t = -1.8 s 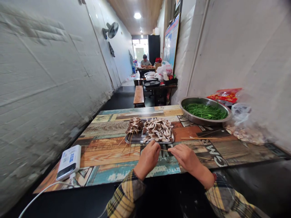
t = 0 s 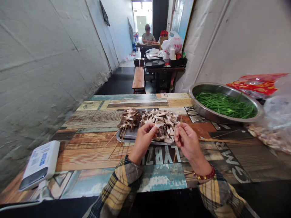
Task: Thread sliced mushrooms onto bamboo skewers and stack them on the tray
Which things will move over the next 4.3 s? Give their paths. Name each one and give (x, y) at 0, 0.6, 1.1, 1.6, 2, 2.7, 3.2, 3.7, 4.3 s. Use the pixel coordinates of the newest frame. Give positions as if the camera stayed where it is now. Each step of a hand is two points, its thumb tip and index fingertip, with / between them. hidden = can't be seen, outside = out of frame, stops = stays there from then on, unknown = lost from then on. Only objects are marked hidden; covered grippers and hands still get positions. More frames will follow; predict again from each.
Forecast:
bamboo skewer: (176, 147) (191, 124) (174, 139) (179, 159) (184, 147) (172, 148) (172, 147) (170, 147) (169, 148)
left hand: (158, 127)/(157, 129) (157, 126)/(155, 130) (152, 126)/(153, 127) (158, 128)/(158, 130) (154, 125)/(154, 125) (157, 126)/(158, 128) (158, 128)/(158, 129) stops
right hand: (178, 128)/(178, 127) (190, 125)/(190, 124) (168, 139)/(163, 139) (160, 148)/(158, 149) (179, 128)/(177, 122) (165, 140)/(158, 134) (165, 139)/(158, 132) (164, 139)/(158, 133) (163, 138)/(161, 141)

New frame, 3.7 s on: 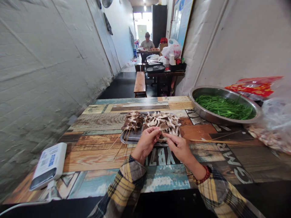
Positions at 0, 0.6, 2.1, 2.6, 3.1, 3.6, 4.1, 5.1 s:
bamboo skewer: (173, 147) (172, 148) (172, 149) (164, 143) (163, 139) (165, 138) (166, 138) (167, 140)
mushroom slice: (161, 130) (161, 132) (164, 135) (160, 141) (159, 140) (161, 139) (162, 139) (167, 135)
mushroom slice: hidden hidden hidden (149, 123) (156, 128) (159, 130) (160, 131) (165, 132)
left hand: (161, 130)/(160, 131) (162, 130)/(161, 134) (165, 134)/(165, 131) (151, 126)/(149, 119) (156, 128)/(153, 127) (160, 129)/(159, 130) (159, 129)/(158, 131) (166, 132)/(166, 134)
right hand: (167, 140)/(161, 134) (166, 139)/(164, 141) (165, 142)/(162, 144) (165, 141)/(163, 144) (166, 141)/(160, 140) (167, 140)/(161, 135) (167, 139)/(161, 136) (167, 139)/(165, 142)

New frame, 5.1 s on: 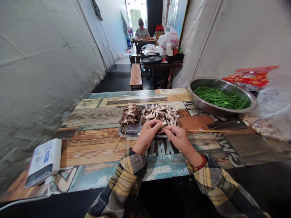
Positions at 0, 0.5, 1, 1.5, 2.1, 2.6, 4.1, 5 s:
bamboo skewer: (165, 131) (171, 126) (171, 125) (165, 130) stops
mushroom slice: (165, 127) (168, 124) (166, 125) (161, 130) (161, 129) (160, 131) stops
mushroom slice: hidden hidden (157, 126) (154, 120) (157, 121) (158, 122) (162, 125) (162, 126)
left hand: (164, 124)/(164, 126) (154, 120)/(156, 120) (156, 129)/(157, 131) (154, 119)/(154, 120) (158, 121)/(157, 123) (158, 120)/(157, 122) (163, 126)/(160, 129) (163, 125)/(161, 129)
right hand: (165, 130)/(164, 133) (171, 125)/(168, 128) (171, 125)/(169, 129) (166, 131)/(164, 135) stops

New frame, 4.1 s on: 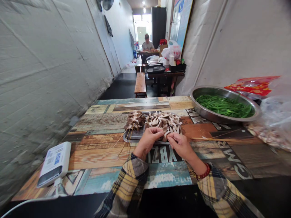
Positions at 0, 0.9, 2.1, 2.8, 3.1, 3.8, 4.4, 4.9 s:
bamboo skewer: (168, 136) (169, 136) (178, 131) (169, 138) stops
mushroom slice: (165, 137) (166, 138) (174, 131) (165, 139) stops
mushroom slice: hidden hidden (161, 131) (158, 125) (159, 126) (160, 126) (165, 129) (165, 131)
left hand: (166, 132)/(163, 135) (167, 132)/(164, 136) (163, 129)/(162, 130) (160, 127)/(159, 127) (160, 126)/(158, 127) (160, 127)/(158, 128) (164, 129)/(165, 129) (166, 131)/(164, 135)
right hand: (168, 137)/(167, 142) (169, 137)/(167, 141) (179, 130)/(177, 134) (170, 138)/(169, 142) stops

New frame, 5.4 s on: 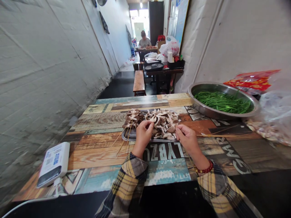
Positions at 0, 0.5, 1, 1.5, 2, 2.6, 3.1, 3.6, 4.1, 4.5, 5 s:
bamboo skewer: (174, 128) (173, 130) (167, 134) (166, 135) (167, 135) (168, 133) (166, 134) (167, 135) (178, 128) (175, 128) (173, 130)
mushroom slice: (171, 129) (170, 130) (165, 136) (163, 137) (164, 137) (165, 135) (164, 135) (165, 136) (176, 128) (172, 129) (170, 131)
mushroom slice: hidden (157, 125) (158, 122) (158, 123) (158, 124) (163, 126) (162, 126) (163, 127) hidden hidden hidden
left hand: (154, 124)/(155, 125) (158, 128)/(160, 128) (159, 124)/(156, 125) (158, 124)/(156, 125) (159, 125)/(157, 125) (163, 128)/(162, 128) (162, 125)/(162, 130) (164, 128)/(163, 132) (155, 123)/(156, 123) (154, 124)/(156, 115) (157, 123)/(158, 122)
right hand: (176, 129)/(174, 133) (174, 129)/(173, 134) (169, 134)/(168, 139) (168, 135)/(166, 140) (168, 135)/(167, 139) (169, 133)/(169, 139) (168, 135)/(168, 139) (169, 135)/(169, 140) (179, 127)/(178, 131) (176, 128)/(174, 132) (174, 129)/(172, 134)

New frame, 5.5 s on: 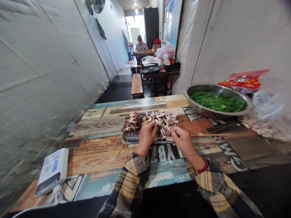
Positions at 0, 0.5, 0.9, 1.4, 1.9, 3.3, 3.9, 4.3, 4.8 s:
bamboo skewer: (170, 131) (167, 133) (166, 135) (165, 135) (166, 134) (170, 131) (167, 134) (165, 135) (165, 135)
mushroom slice: (167, 133) (165, 136) (164, 138) (163, 139) (164, 138) (168, 133) (165, 137) (163, 139) (163, 139)
left hand: (156, 126)/(158, 124) (156, 122)/(158, 125) (155, 122)/(157, 126) (156, 123)/(157, 127) (160, 125)/(160, 131) (151, 126)/(154, 122) (152, 123)/(151, 125) (155, 123)/(153, 125) (156, 124)/(154, 125)
right hand: (171, 131)/(170, 135) (169, 133)/(168, 138) (167, 135)/(166, 139) (167, 135)/(166, 140) (168, 135)/(166, 139) (172, 131)/(170, 135) (169, 134)/(168, 138) (167, 135)/(165, 140) (167, 135)/(165, 139)

